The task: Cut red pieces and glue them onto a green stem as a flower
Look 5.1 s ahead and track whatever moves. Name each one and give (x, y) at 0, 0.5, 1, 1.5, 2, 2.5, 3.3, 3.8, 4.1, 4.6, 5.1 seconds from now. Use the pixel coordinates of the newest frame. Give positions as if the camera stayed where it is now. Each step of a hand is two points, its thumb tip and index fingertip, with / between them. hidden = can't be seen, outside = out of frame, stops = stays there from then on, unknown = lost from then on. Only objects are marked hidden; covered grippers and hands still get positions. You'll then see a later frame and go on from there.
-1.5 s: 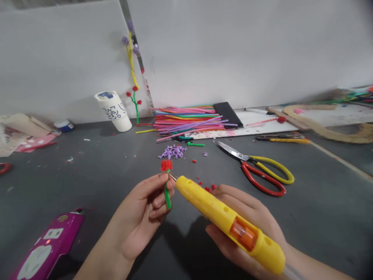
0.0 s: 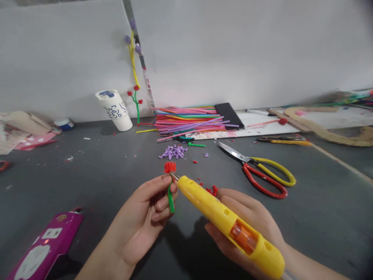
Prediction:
red pipe-cleaner flower with green stem: (170, 186) (169, 186) (169, 185) (158, 179) (170, 185) (181, 192) (193, 204) (199, 210) stops
yellow hot glue gun: (225, 220) (224, 218) (223, 218) (220, 208) (174, 218) (178, 209) stops
left hand: (172, 180)/(172, 186) (172, 179)/(172, 185) (171, 181)/(174, 183) (160, 174)/(163, 177) (173, 181)/(175, 184) (187, 185)/(185, 189) (197, 196)/(199, 201) (203, 201)/(202, 212) (204, 203)/(201, 217) stops
right hand: (209, 215)/(228, 236) (208, 213)/(229, 234) (210, 213)/(229, 234) (208, 208)/(225, 225) (183, 225)/(177, 213) (203, 189)/(204, 195) (210, 197)/(212, 204) (212, 200)/(213, 211) (210, 200)/(213, 212) (208, 199)/(210, 211) (210, 200)/(209, 209)

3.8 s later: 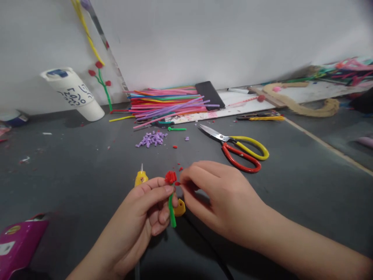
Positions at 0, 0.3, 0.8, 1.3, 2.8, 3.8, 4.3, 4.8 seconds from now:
red pipe-cleaner flower with green stem: (171, 198) (171, 199) (172, 201) (171, 201) (150, 187) (162, 193) (166, 198) (167, 199)
left hand: (176, 187)/(173, 199) (176, 189)/(172, 204) (178, 187)/(174, 201) (176, 189)/(171, 204) (157, 177)/(154, 188) (166, 183)/(169, 186) (175, 187)/(172, 194) (175, 189)/(171, 198)
right hand: (183, 185)/(186, 196) (181, 186)/(185, 197) (179, 184)/(183, 196) (179, 186)/(182, 194) (182, 167)/(180, 174) (183, 178)/(176, 184) (182, 179)/(178, 185) (180, 178)/(179, 187)

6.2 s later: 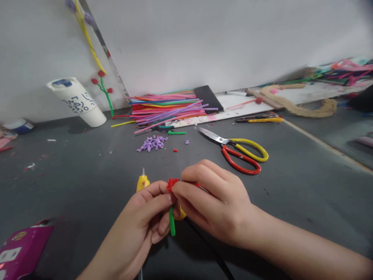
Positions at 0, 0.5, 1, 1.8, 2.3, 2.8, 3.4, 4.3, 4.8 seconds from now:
red pipe-cleaner flower with green stem: (171, 207) (167, 202) (169, 206) (169, 207) (165, 203) (150, 186) (120, 175) (131, 184) (132, 183)
yellow hot glue gun: (150, 205) (150, 205) (150, 205) (150, 205) (150, 205) (155, 211) (197, 174) (199, 208) (198, 208)
left hand: (180, 198)/(175, 204) (174, 192)/(170, 199) (176, 194)/(175, 200) (177, 194)/(176, 201) (172, 189)/(170, 196) (155, 177)/(157, 188) (126, 166)/(125, 172) (138, 174)/(138, 183) (138, 173)/(138, 183)
right hand: (179, 191)/(177, 194) (182, 190)/(179, 189) (179, 191)/(179, 195) (179, 189)/(178, 196) (184, 191)/(179, 196) (169, 212)/(163, 207) (191, 185)/(186, 194) (180, 210)/(199, 226) (177, 213)/(200, 228)

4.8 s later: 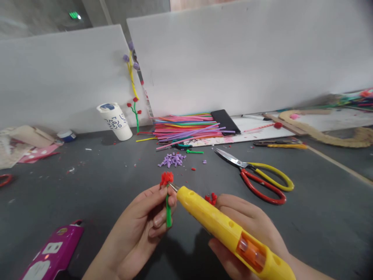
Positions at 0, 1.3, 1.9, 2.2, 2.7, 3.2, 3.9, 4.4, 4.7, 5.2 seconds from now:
red pipe-cleaner flower with green stem: (167, 198) (165, 193) (176, 202) (179, 204) (194, 221) (197, 224) (198, 223) (197, 225) (178, 199) (182, 206)
yellow hot glue gun: (226, 229) (180, 225) stops
small red pipe-cleaner piece: hidden hidden hidden (202, 197) (207, 209) (205, 205) (203, 205) hidden hidden hidden
left hand: (172, 189)/(172, 198) (175, 189)/(169, 193) (183, 197)/(180, 193) (186, 198)/(184, 197) (201, 209)/(195, 211) (205, 213)/(199, 217) (206, 213)/(199, 219) (206, 214)/(201, 217) (183, 192)/(182, 195) (187, 195)/(191, 204)
right hand: (207, 231)/(229, 251) (196, 211)/(192, 206) (210, 200)/(210, 209) (214, 195)/(209, 199) (213, 206)/(211, 214) (210, 204)/(210, 213) (207, 208)/(207, 212) (213, 205)/(207, 209) (209, 199)/(208, 204) (199, 192)/(198, 199)

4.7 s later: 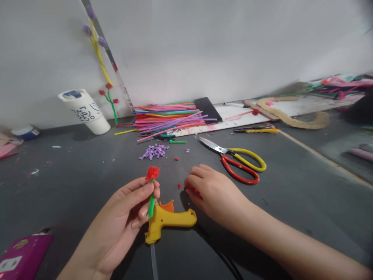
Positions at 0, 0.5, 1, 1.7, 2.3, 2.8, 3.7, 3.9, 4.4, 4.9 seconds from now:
red pipe-cleaner flower with green stem: (153, 191) (157, 198) (161, 202) (170, 202) (177, 209) (179, 211) (178, 212) (177, 213) (178, 214) (172, 209)
left hand: (158, 184)/(158, 187) (162, 187)/(166, 194) (166, 189)/(169, 193) (174, 193)/(175, 194) (183, 200)/(184, 196) (183, 202)/(185, 204) (181, 203)/(183, 203) (181, 201)/(182, 205) (182, 203)/(181, 209) (177, 197)/(179, 207)
right hand: (189, 187)/(189, 192) (181, 181)/(179, 188) (190, 179)/(183, 182) (188, 188)/(183, 192) (184, 193)/(182, 198) (185, 192)/(184, 199) (186, 195)/(184, 202) (186, 196)/(182, 203) (187, 194)/(183, 201) (184, 184)/(176, 185)

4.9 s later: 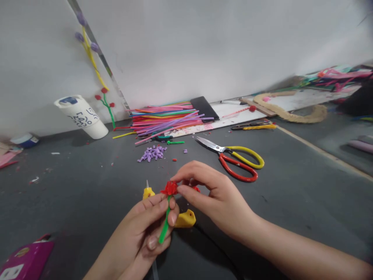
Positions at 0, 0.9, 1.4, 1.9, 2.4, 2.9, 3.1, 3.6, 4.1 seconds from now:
red pipe-cleaner flower with green stem: (168, 212) (147, 190) (122, 184) (134, 195) (136, 198) (137, 197) (137, 197) (137, 197) (134, 198)
yellow hot glue gun: (157, 218) (156, 221) (197, 189) (192, 217) (189, 218) stops
left hand: (173, 200)/(175, 209) (146, 189)/(145, 188) (123, 180)/(123, 182) (138, 185)/(139, 194) (141, 190)/(138, 195) (142, 191)/(132, 200) (140, 192)/(131, 202) (141, 190)/(134, 200) (139, 190)/(132, 198)
right hand: (180, 185)/(172, 187) (179, 226)/(166, 222) (188, 197)/(188, 207) (181, 219)/(196, 235) (176, 219)/(196, 234) (179, 218)/(200, 233) (182, 217)/(203, 233) (178, 218)/(201, 231) (178, 219)/(200, 232)

